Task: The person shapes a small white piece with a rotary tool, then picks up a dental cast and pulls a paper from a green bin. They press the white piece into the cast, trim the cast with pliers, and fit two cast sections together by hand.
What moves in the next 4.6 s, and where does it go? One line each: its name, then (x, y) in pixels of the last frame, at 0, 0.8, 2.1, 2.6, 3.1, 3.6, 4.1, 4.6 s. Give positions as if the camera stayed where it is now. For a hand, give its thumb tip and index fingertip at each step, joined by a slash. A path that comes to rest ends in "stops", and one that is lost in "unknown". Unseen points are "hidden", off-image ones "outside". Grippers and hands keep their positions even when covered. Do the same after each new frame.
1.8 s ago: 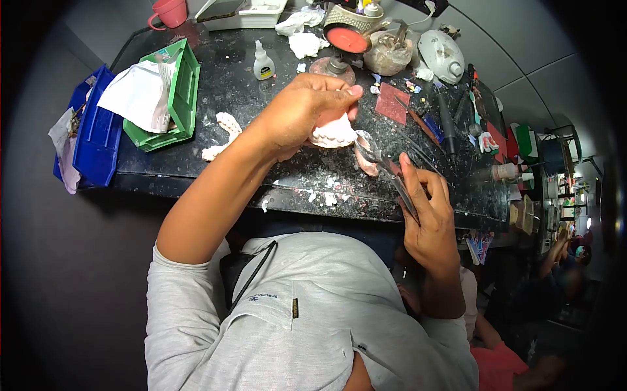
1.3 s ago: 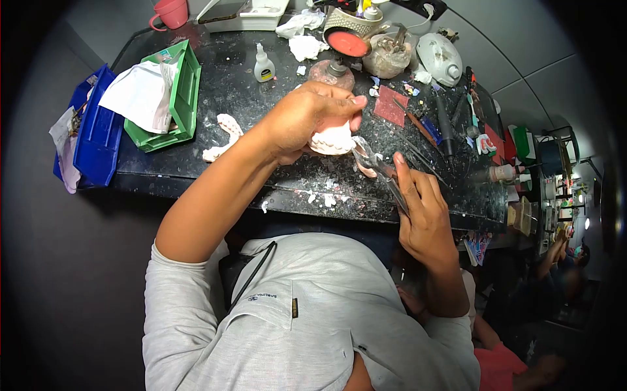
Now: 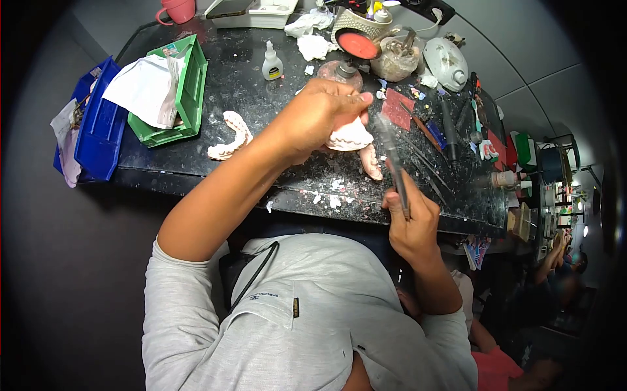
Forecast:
metal pliers: (394, 163) (391, 173) (442, 163) (442, 168) (417, 190) (416, 186) (414, 180) (401, 184)
full upper dental cast with palate: (350, 136) (349, 115) (345, 150) hidden hidden hidden hidden hidden
narrow lower dental cast section: (370, 161) (370, 161) (370, 161) (374, 155) (387, 131) (387, 128) (391, 130) (390, 122)
left hand: (372, 95)/(363, 122) (361, 78)/(354, 98) (359, 127)/(354, 113) (349, 155)/(370, 144) (385, 128)/(389, 125) (383, 135)/(395, 128) (374, 131)/(393, 126) (374, 117)/(387, 113)
right hand: (380, 196)/(392, 162) (388, 207)/(401, 160) (432, 192)/(434, 168) (438, 199)/(432, 172) (424, 229)/(421, 189) (420, 224)/(417, 187) (408, 221)/(406, 199) (403, 213)/(405, 217)

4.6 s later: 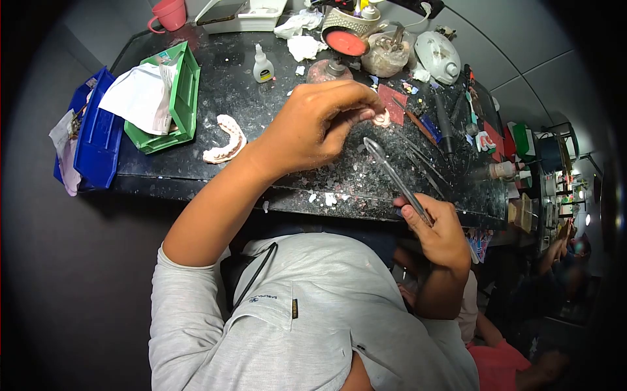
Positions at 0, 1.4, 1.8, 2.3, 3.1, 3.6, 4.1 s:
metal pliers: (396, 179) (397, 167) (393, 175) (403, 170) (402, 169) (401, 169) (382, 181)
left hand: (364, 113)/(376, 108) (349, 120)/(376, 112) (362, 107)/(373, 99) (370, 104)/(367, 99) (362, 106)/(372, 101) (360, 107)/(373, 103) (359, 98)/(366, 93)
right hand: (399, 208)/(402, 212) (397, 194)/(395, 185) (397, 206)/(399, 200) (406, 203)/(404, 169) (404, 202)/(404, 170) (401, 201)/(391, 181) (384, 213)/(386, 207)

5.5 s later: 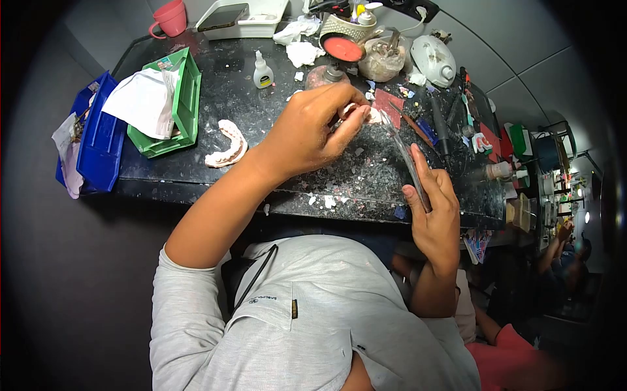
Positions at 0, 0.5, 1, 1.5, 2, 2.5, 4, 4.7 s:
metal pliers: (407, 159) (406, 163) (406, 160) (406, 164) (407, 158) (397, 154) (392, 141) (406, 165)
full upper dental cast with palate: hidden hidden hidden hidden hidden (323, 140) (346, 101) (355, 112)
narrow lower dental cast section: (369, 114) (370, 115) (371, 115) (372, 116) (370, 114) (339, 87) (377, 182) (373, 187)
left hand: (362, 112)/(363, 107) (363, 111)/(364, 106) (364, 113)/(363, 110) (362, 111)/(363, 108) (360, 110)/(361, 107) (344, 83)/(345, 79) (352, 136)/(352, 85) (356, 151)/(367, 90)
right hand: (404, 188)/(414, 149) (401, 191)/(412, 152) (398, 183)/(417, 149) (401, 185)/(413, 148) (400, 178)/(414, 150) (405, 178)/(424, 156) (392, 185)/(391, 166) (428, 201)/(429, 167)

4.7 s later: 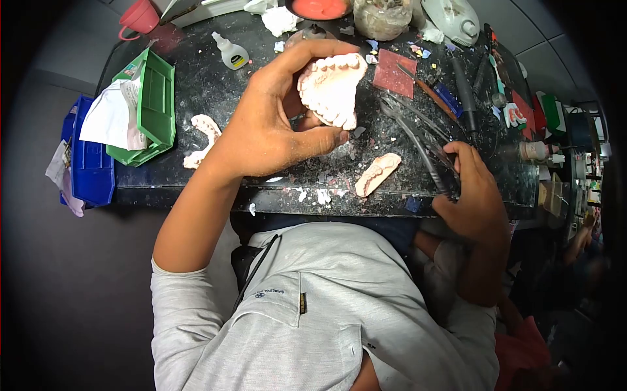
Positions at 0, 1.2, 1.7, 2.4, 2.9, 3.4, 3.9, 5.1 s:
metal pliers: (422, 145) (407, 131) (397, 117) (418, 115) (403, 134) (402, 125) (438, 98) (443, 152)
full upper dental cast with palate: (331, 90) (341, 93) (338, 85) (323, 72) (325, 81) (325, 82) (327, 73) (326, 49)
narrow lower dental cast section: (377, 174) (377, 174) (377, 174) (377, 174) (377, 174) (377, 174) (377, 174) (437, 63)
left hand: (342, 141)/(352, 55) (359, 141)/(348, 58) (353, 130)/(338, 52) (354, 117)/(343, 37) (341, 115)/(344, 50) (346, 114)/(332, 43) (343, 105)/(337, 36) (332, 80)/(329, 25)
right hand: (448, 190)/(451, 148) (410, 168)/(412, 139) (396, 147)/(414, 167) (423, 153)/(424, 126) (411, 174)/(416, 121) (399, 162)/(417, 169) (431, 131)/(448, 157) (424, 71)/(413, 48)

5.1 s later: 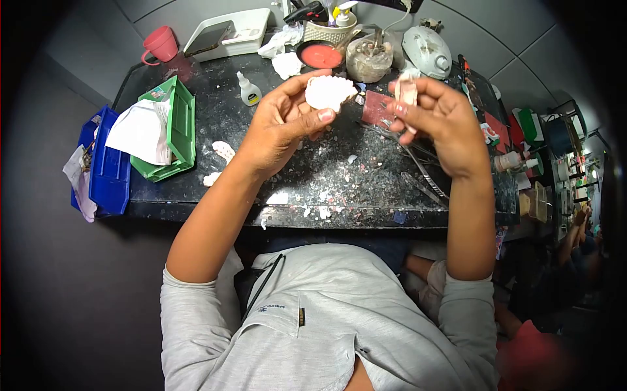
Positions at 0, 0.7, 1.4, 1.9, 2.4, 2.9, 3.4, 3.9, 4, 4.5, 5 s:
full upper dental cast with palate: (329, 93) (349, 112) (339, 94) (340, 95) (343, 101) (326, 103) (334, 116) stops
narrow lower dental cast section: (407, 98) (370, 89) (365, 90) (363, 93) (365, 102) (377, 95) (370, 94) (354, 106) stops
left hand: (333, 115)/(329, 74) (359, 143)/(352, 87) (343, 122)/(340, 69) (343, 123)/(338, 73) (343, 126)/(338, 74) (316, 86)/(322, 69) (318, 85)/(347, 100) (320, 87)/(338, 92) (319, 90)/(336, 91) (327, 96)/(339, 88) (327, 100)/(333, 83)
right hand: (397, 105)/(390, 88) (376, 101)/(374, 75) (361, 116)/(362, 74) (352, 124)/(362, 67) (373, 105)/(365, 67) (378, 107)/(376, 70) (378, 113)/(368, 95) (353, 139)/(353, 82) (355, 134)/(363, 71) (349, 143)/(353, 79) (349, 148)/(351, 80)

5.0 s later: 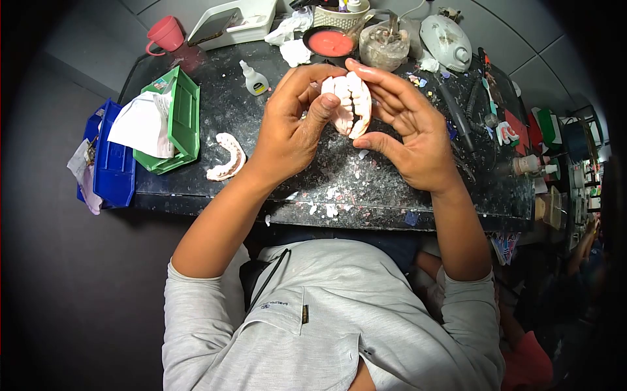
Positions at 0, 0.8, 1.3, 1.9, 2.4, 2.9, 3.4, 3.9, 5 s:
narrow lower dental cast section: (361, 103) (359, 106) (360, 108) (355, 102) (362, 108) (360, 109) (358, 109) (342, 103) (353, 99)
left hand: (333, 91)/(342, 72) (334, 96)/(340, 70) (337, 101)/(343, 73) (315, 80)/(342, 73) (316, 83)/(347, 75) (328, 89)/(348, 73) (334, 97)/(340, 65) (356, 121)/(337, 72) (334, 125)/(353, 80)
right hand: (358, 144)/(362, 69) (357, 144)/(357, 75) (356, 142)/(356, 76) (354, 140)/(361, 73) (352, 154)/(368, 78) (349, 147)/(359, 83) (348, 141)/(357, 92) (358, 130)/(345, 98) (372, 118)/(367, 87)

